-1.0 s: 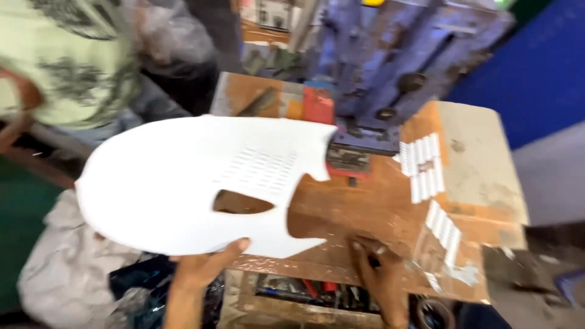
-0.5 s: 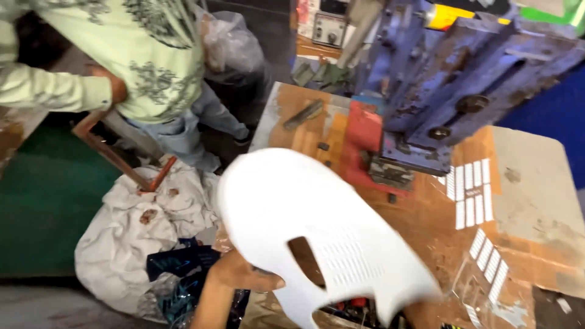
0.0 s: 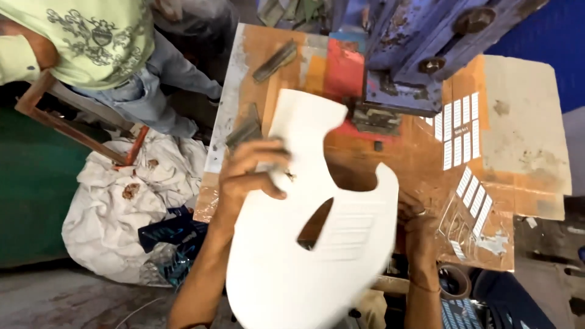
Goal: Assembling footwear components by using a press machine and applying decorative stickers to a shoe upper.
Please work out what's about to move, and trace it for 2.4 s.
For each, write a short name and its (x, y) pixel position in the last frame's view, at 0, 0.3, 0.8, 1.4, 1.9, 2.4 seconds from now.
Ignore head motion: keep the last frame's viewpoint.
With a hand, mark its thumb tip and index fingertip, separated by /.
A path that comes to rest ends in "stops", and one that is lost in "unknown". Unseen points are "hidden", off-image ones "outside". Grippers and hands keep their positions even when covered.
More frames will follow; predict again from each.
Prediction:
white shoe upper: (297, 218) (295, 205) (286, 208) (291, 229) (303, 245) (325, 258)
left hand: (287, 198)/(285, 195) (286, 200)/(279, 194) (281, 196)/(280, 193) (286, 200)/(286, 193) (291, 216)/(298, 201) (292, 218)/(301, 202)
right hand: (420, 219)/(400, 198) (396, 213)/(410, 195) (312, 206)/(297, 190) (311, 208)/(301, 200) (312, 225)/(303, 212) (343, 229)/(327, 211)

